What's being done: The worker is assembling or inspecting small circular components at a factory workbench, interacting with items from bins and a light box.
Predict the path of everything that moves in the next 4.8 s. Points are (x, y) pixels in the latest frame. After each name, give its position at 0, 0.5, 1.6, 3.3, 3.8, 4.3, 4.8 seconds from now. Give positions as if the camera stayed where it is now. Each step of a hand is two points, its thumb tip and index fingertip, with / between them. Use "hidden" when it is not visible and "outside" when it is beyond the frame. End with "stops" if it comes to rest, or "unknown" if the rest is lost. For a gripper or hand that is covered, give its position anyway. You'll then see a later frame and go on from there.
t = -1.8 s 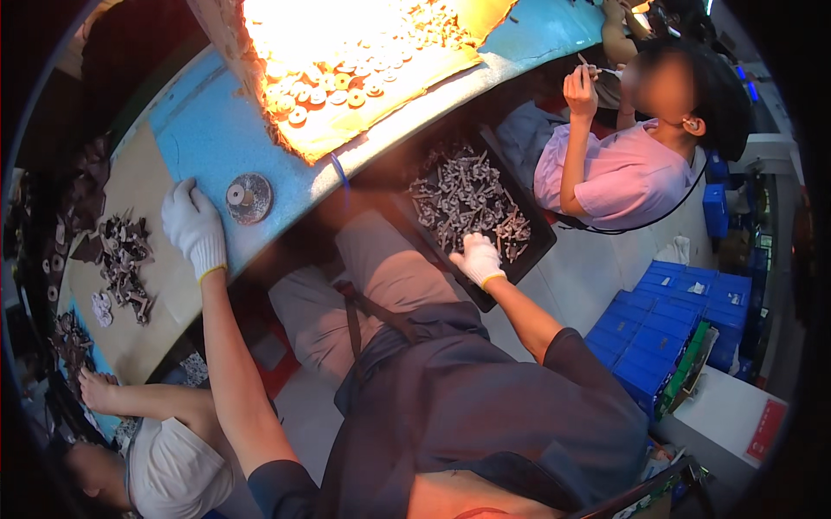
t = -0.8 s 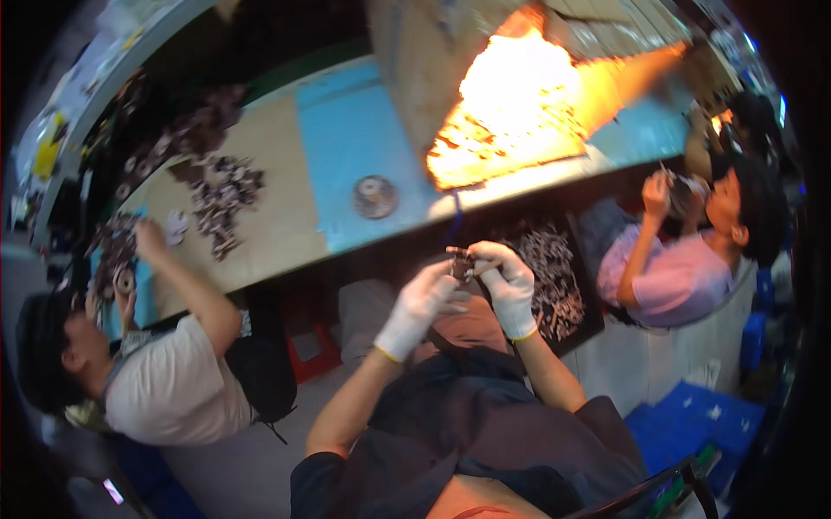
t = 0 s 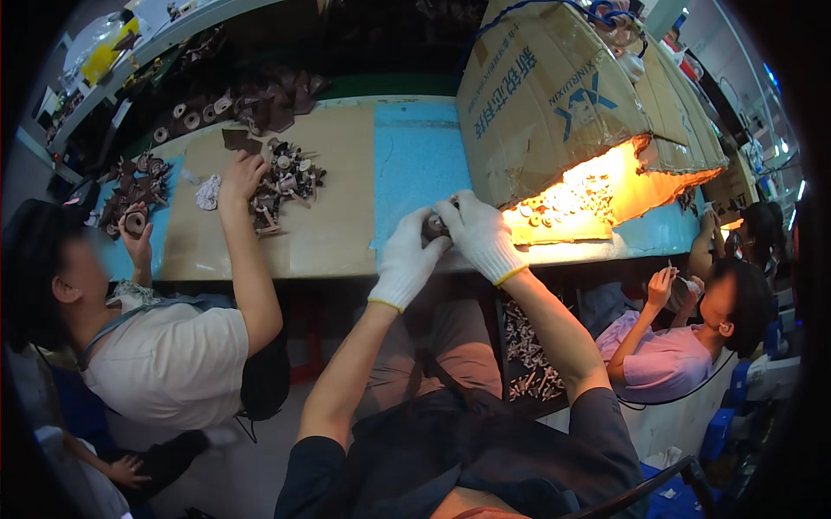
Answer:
small brown plastic figurine: (439, 222) hidden (446, 250) hidden hidden hidden hidden
small beige round base disc: hidden hidden hidden hidden (535, 221) (433, 222) (431, 224)
left hand: (443, 235)/(426, 213) (441, 230)/(432, 220) (442, 247)/(437, 229) (379, 193)/(381, 184) (394, 189)/(396, 179) stops
right hand: (442, 206)/(460, 205) (427, 214)/(449, 213) (450, 220)/(438, 228) (523, 158)/(529, 162) (528, 223)/(520, 218) (436, 219)/(429, 214) (436, 219)/(427, 217)

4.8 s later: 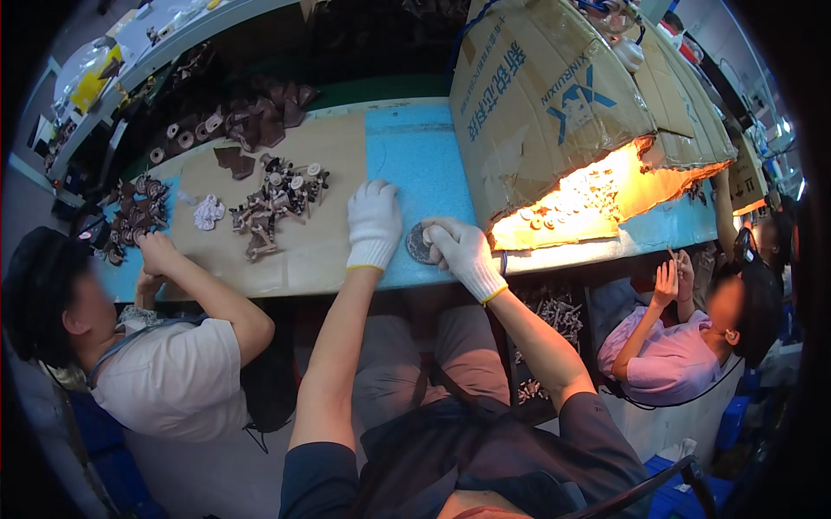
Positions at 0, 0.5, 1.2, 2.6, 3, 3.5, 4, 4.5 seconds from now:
small brown plastic figurine: hidden hidden (526, 381) (447, 339) (450, 323) (454, 219) (429, 222) hidden
left hand: (393, 198)/(394, 189) (389, 197)/(391, 186) (378, 192)/(378, 181) (456, 341)/(458, 324) (437, 320)/(439, 305) (437, 248)/(420, 222) (426, 233)/(419, 213) (438, 211)/(436, 196)
right hand: (433, 229)/(424, 226) (485, 276)/(476, 269) (520, 380)/(529, 375) (451, 341)/(456, 303) (452, 328)/(449, 318) (446, 222)/(460, 201) (431, 229)/(446, 216) (436, 237)/(445, 223)

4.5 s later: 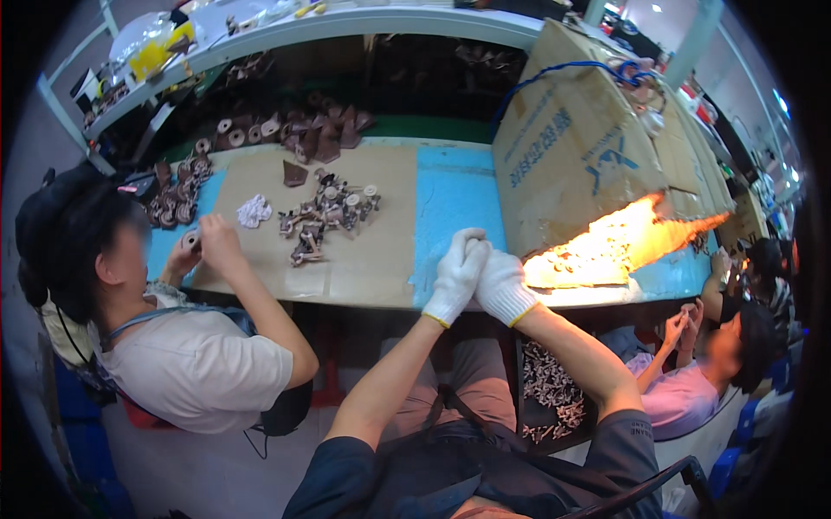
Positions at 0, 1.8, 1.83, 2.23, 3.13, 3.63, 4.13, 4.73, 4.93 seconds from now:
small brown plastic figurine: hidden hidden hidden hidden hidden (517, 428) (538, 411) (508, 377) (506, 356)
small beige round base disc: hidden hidden hidden (514, 288) (471, 263) stops
left hand: (479, 243)/(477, 231) (420, 238)/(421, 230) (422, 237)/(424, 230) (425, 237)/(426, 230) (425, 235)/(427, 228) (417, 231)/(416, 224) (416, 230)/(415, 221) (496, 372)/(506, 351) (490, 369)/(491, 352)
right hand: (469, 269)/(479, 258) (578, 213)/(575, 210) (580, 215)/(578, 211) (515, 294)/(516, 286) (511, 296)/(512, 281) (518, 428)/(526, 423) (540, 412)/(539, 409) (516, 367)/(506, 359) (494, 364)/(491, 349)

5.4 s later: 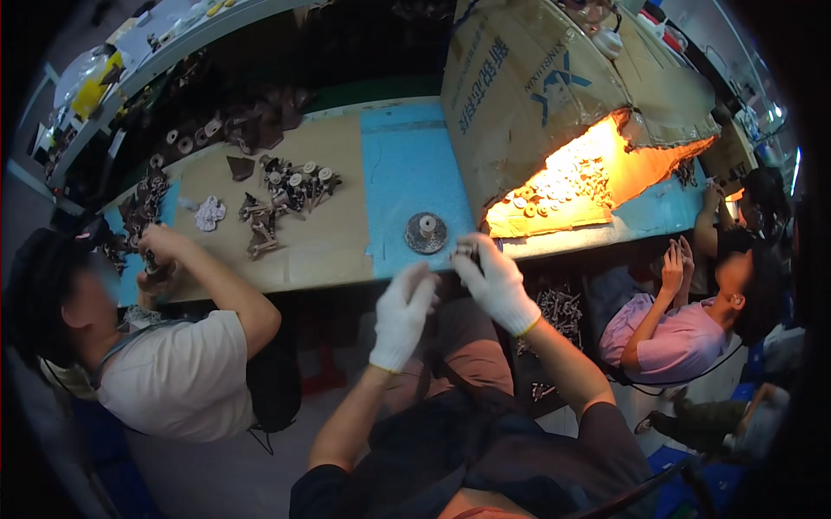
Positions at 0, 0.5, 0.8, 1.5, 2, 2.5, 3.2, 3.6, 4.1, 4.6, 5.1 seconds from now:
small brown plastic figurine: (465, 248) (434, 214) (418, 211) (430, 219) (442, 244) (397, 216) hidden hidden hidden hidden hidden
left hand: (430, 280)/(426, 262) (437, 231)/(427, 214) (418, 216)/(413, 200) (396, 191)/(409, 190) (430, 238)/(425, 222) (391, 203)/(389, 196) (373, 231)/(360, 208) (345, 185)/(342, 174) (307, 186)/(302, 178) (375, 192)/(373, 180) (377, 192)/(374, 181)
right hand: (455, 260)/(463, 242) (430, 220)/(445, 208) (424, 220)/(439, 211) (422, 199)/(434, 195) (440, 210)/(432, 234) (444, 222)/(429, 235) (451, 313)/(442, 316) (458, 321)/(449, 322) (476, 321)/(467, 323) (545, 247)/(538, 243) (541, 152)/(538, 152)

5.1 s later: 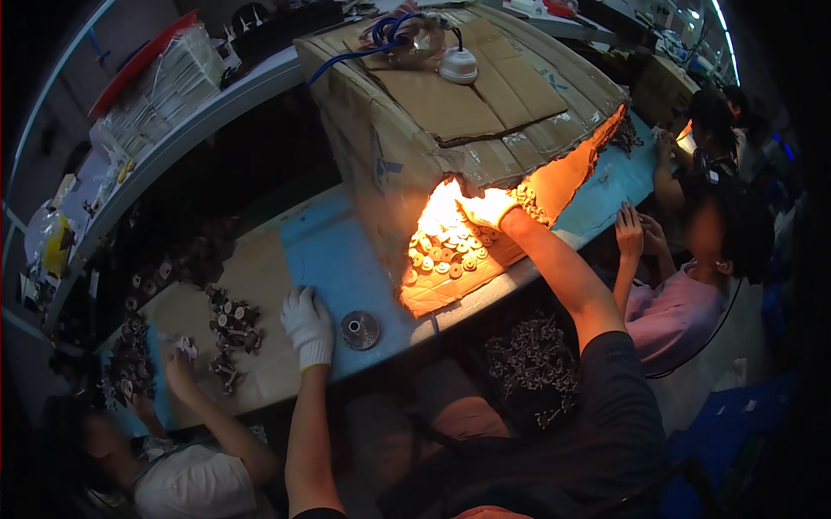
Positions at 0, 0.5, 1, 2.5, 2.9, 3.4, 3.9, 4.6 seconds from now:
small brown plastic figurine: hidden hidden hidden hidden hidden (519, 378) (422, 359) (351, 307)
small beige round base disc: hidden hidden (458, 256) (354, 324) stops
right hand: (454, 203)/(456, 200) (448, 199)/(454, 195) (461, 252)/(457, 256) (494, 372)/(498, 366) (533, 416)/(544, 407) (529, 371)/(518, 362) (419, 364)/(410, 342) (360, 321)/(360, 302)

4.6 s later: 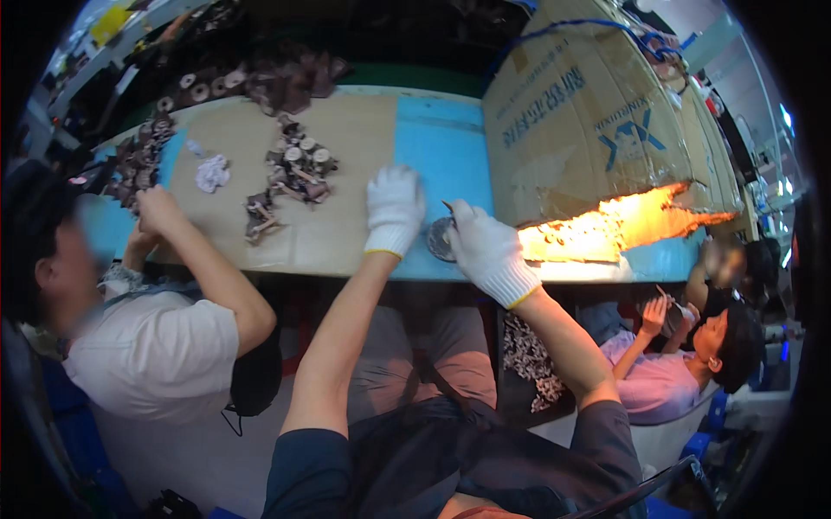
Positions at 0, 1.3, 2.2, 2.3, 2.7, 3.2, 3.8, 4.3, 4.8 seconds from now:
small brown plastic figurine: (451, 213) hidden (459, 253) (458, 274) (471, 308) (471, 337) (459, 332) (452, 330) (407, 264)
small beige round base disc: (448, 234) hidden hidden hidden hidden hidden (444, 333) hidden hidden
left hand: (416, 183)/(415, 174) (464, 198)/(458, 188) (444, 265)/(445, 241) (447, 278)/(455, 258) (448, 313)/(448, 327) (441, 351)/(446, 343) (437, 337)/(447, 336) (447, 333)/(451, 322) (406, 264)/(395, 243)
right hand: (453, 231)/(461, 213) (459, 238)/(463, 217) (464, 272)/(472, 234) (466, 288)/(465, 242) (476, 322)/(476, 294) (470, 341)/(474, 328) (459, 332)/(463, 315) (466, 324)/(461, 308) (459, 308)/(441, 305)

